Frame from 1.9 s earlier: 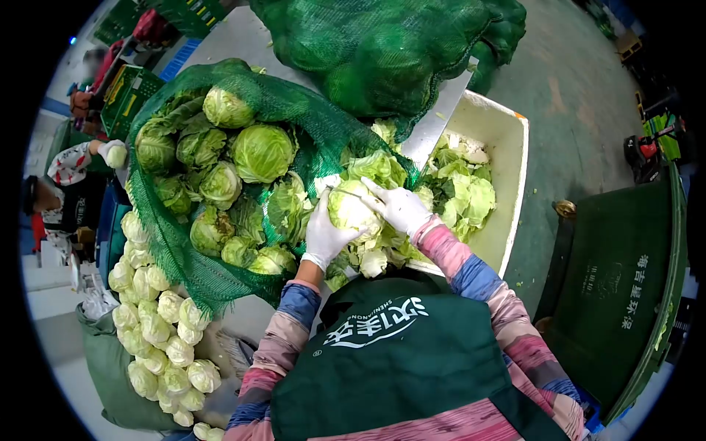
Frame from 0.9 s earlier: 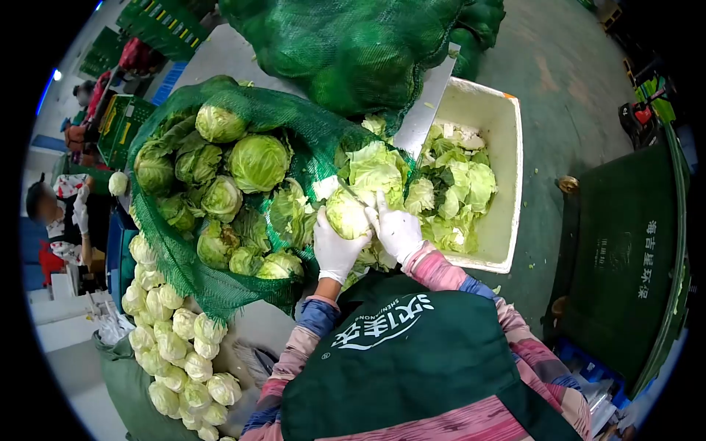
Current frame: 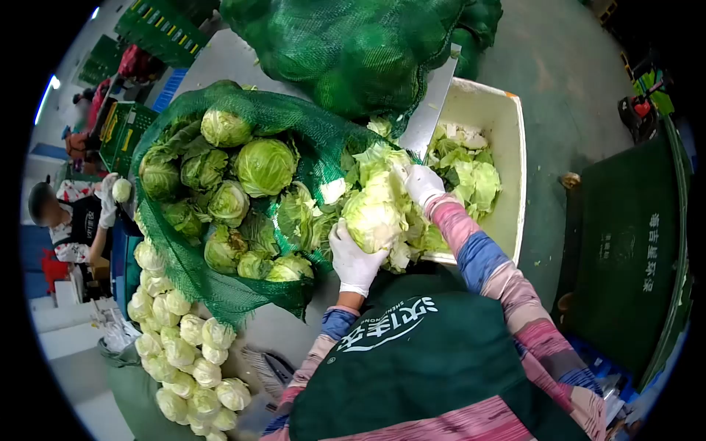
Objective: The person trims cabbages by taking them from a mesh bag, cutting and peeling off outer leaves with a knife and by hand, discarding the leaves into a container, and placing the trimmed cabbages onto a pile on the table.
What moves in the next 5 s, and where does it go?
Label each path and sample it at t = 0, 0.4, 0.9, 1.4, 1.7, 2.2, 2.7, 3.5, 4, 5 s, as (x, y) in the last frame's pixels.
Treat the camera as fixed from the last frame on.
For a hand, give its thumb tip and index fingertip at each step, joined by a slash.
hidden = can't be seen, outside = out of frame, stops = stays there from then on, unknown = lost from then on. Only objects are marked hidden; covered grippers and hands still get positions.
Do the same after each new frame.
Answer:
small kitchen knife: (385, 173) (389, 161) (380, 183) (377, 184) (369, 191) (355, 204) (376, 174) (376, 188) (389, 182) (349, 175)
pale green cabbage: (372, 219) (340, 212) (332, 212) (358, 210) (357, 213) (357, 215) (365, 223) (368, 213) (360, 234) (367, 231)
bunch of loose cabbage leaves: (385, 168) (377, 171) (384, 175) (384, 175) (384, 175) (384, 175) (384, 175) (384, 175) (376, 185) (353, 192)
left hand: (385, 242)/(339, 217) (346, 230)/(319, 217) (325, 226)/(319, 220) (334, 217)/(311, 197) (370, 225)/(330, 211) (374, 233)/(334, 213) (377, 247)/(338, 222) (381, 227)/(338, 206) (370, 255)/(328, 233) (381, 254)/(336, 232)
right hand: (395, 167)/(405, 180) (380, 170)/(397, 165) (384, 215)/(398, 173) (368, 196)/(382, 186) (378, 206)/(391, 202) (364, 211)/(365, 181) (374, 184)/(395, 181) (375, 195)/(377, 182) (384, 180)/(394, 159) (348, 186)/(352, 169)

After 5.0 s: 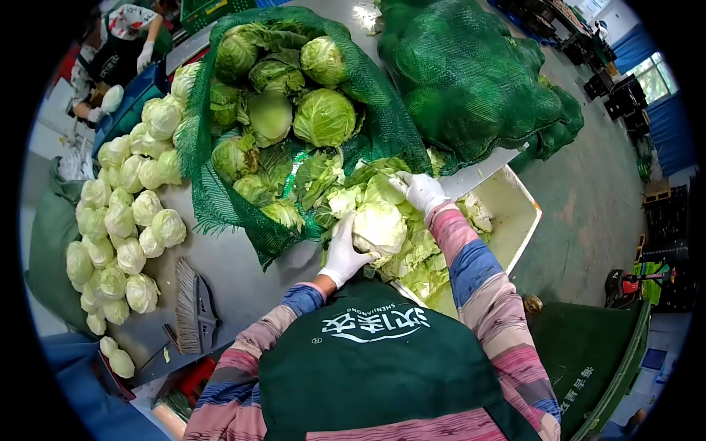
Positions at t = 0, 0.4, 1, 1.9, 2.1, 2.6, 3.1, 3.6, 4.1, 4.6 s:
small kitchen knife: (394, 176) (400, 182) (410, 190) (452, 253) (449, 245) (419, 227) (412, 242) (357, 225) (346, 215) (406, 238)
pale green cabbage: (377, 229) (381, 228) (337, 208) (148, 203) (127, 204) (128, 155) stops
light green cabbage: (282, 216) (282, 216) (282, 216) (282, 216) (282, 216) (282, 216) (282, 216) (265, 235) (272, 241) (280, 216)
bunch of loose cabbage leaves: (388, 192) (416, 197) (398, 217) (425, 258) (423, 262) (447, 254) stops
left hand: (375, 256)/(353, 213) (374, 245)/(393, 205) (320, 206)/(329, 195) (148, 217)/(155, 196) (110, 213)/(124, 203) (136, 112)/(151, 102) (262, 199)/(252, 198) (269, 239)/(243, 218) (273, 264)/(269, 218) (285, 242)/(281, 186)
right hand: (389, 184)/(397, 173) (393, 196)/(410, 178) (405, 215)/(430, 190) (457, 255)/(456, 257) (452, 247)/(454, 247) (407, 242)/(417, 233) (399, 256)/(405, 249) (352, 240)/(359, 225) (345, 237)/(352, 225) (395, 246)/(399, 238)

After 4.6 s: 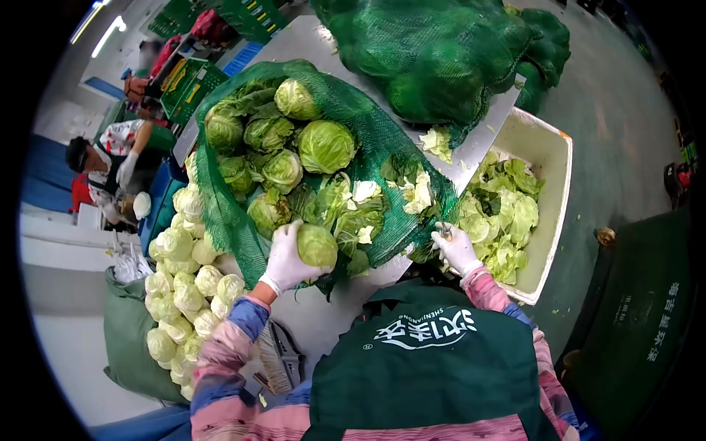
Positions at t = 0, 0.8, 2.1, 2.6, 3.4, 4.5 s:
small kitchen knife: (440, 223) (436, 203) (403, 204) (422, 203) (401, 193) (424, 200)
light green cabbage: (314, 247) (414, 200) (389, 217) (385, 224) (392, 210) (387, 223)
left hand: (325, 267)/(303, 222) (426, 201)/(396, 179) (394, 213)/(377, 209) (379, 229)/(359, 218) (392, 205)/(376, 199) (385, 232)/(369, 225)
right hand: (431, 235)/(435, 225) (442, 221)/(447, 216) (410, 214)/(417, 192) (422, 208)/(426, 218) (404, 194)/(408, 178) (424, 203)/(436, 199)

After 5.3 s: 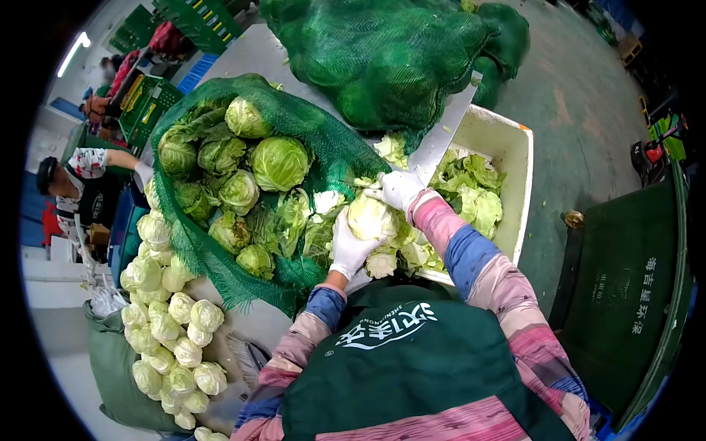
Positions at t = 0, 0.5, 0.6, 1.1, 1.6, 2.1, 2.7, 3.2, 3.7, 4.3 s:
small kitchen knife: (368, 187) (394, 209) (405, 217) (383, 193) (412, 183) (397, 200) (422, 191) (384, 207) (409, 189) (401, 208)
light green cabbage: (372, 218) (358, 230) (362, 225) (378, 203) (384, 211) (375, 211) (374, 217) (378, 221) (383, 235) (379, 224)
left hand: (380, 236)/(347, 208) (361, 230)/(344, 231) (371, 220)/(348, 217) (398, 207)/(363, 184) (396, 236)/(353, 203) (377, 214)/(357, 216) (375, 228)/(356, 208) (398, 236)/(362, 200) (388, 257)/(364, 218) (397, 239)/(358, 216)
right hand: (368, 194)/(384, 186) (398, 222)/(403, 212) (402, 219)/(407, 204) (391, 203)/(398, 176) (405, 187)/(412, 193) (388, 199)/(407, 204) (411, 203)/(421, 195) (394, 220)/(406, 194) (399, 201)/(413, 188) (392, 216)/(404, 197)

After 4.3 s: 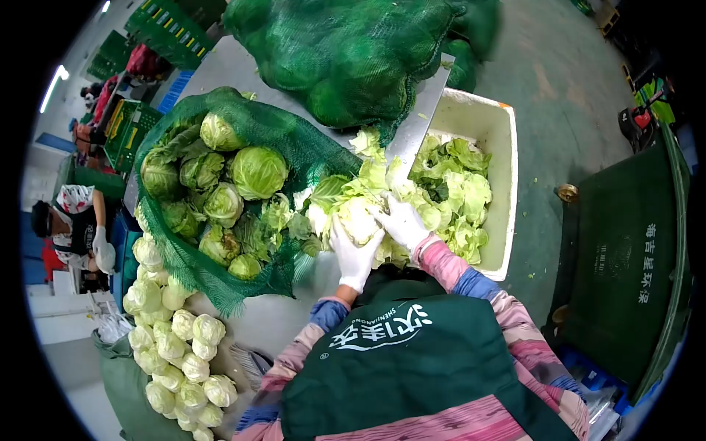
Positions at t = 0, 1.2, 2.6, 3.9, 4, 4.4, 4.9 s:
small kitchen knife: (381, 202) (381, 177) (380, 178) (334, 225) (382, 192) (331, 197) (383, 205)
light green cabbage: (360, 220) (363, 218) (362, 223) (339, 215) (336, 224) (318, 238) (195, 339)
left hand: (379, 233)/(338, 215) (372, 241)/(339, 209) (373, 236)/(341, 207) (303, 215)/(340, 198) (301, 220)/(346, 205) (285, 237)/(316, 216) (185, 358)/(187, 329)
right hand: (371, 211)/(383, 190) (377, 205)/(392, 174) (375, 202)/(392, 193) (355, 236)/(347, 206) (384, 200)/(384, 190) (333, 237)/(326, 196) (379, 221)/(384, 222)

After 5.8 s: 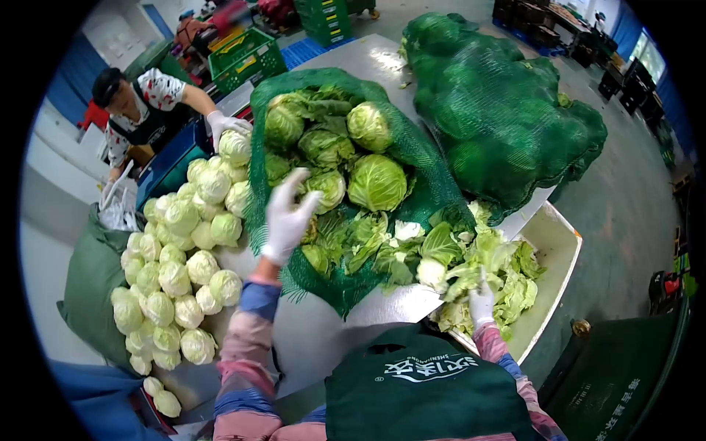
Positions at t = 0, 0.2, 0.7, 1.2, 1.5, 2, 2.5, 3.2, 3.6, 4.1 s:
small kitchen knife: (482, 279) (524, 288) (484, 259) (482, 249) (485, 268) (489, 270) (473, 273) (462, 288) (455, 262) (480, 266)
large green cabbage: (377, 183) (379, 183) (412, 225) (445, 245) (454, 255) (464, 259) (466, 263) (425, 268) (426, 274) (412, 272)
yellowish green cabbage: (370, 126) (370, 126) (383, 148) (382, 233) (362, 233) stops
left hand: (314, 194)/(298, 171) (376, 159)/(360, 150) (431, 274)/(428, 249) (449, 267)/(427, 237) (466, 277)/(448, 233) (482, 286)/(470, 236) (484, 289)/(479, 239) (445, 271)/(413, 247) (444, 286)/(428, 249) (418, 279)/(405, 262)
right hand: (474, 290)/(487, 267) (517, 290)/(533, 281) (477, 268)/(483, 254) (476, 251)/(477, 251) (481, 273)/(475, 287) (490, 291)/(496, 285) (474, 295)/(476, 290) (469, 286)/(469, 281) (462, 272)/(466, 245) (475, 273)/(486, 253)

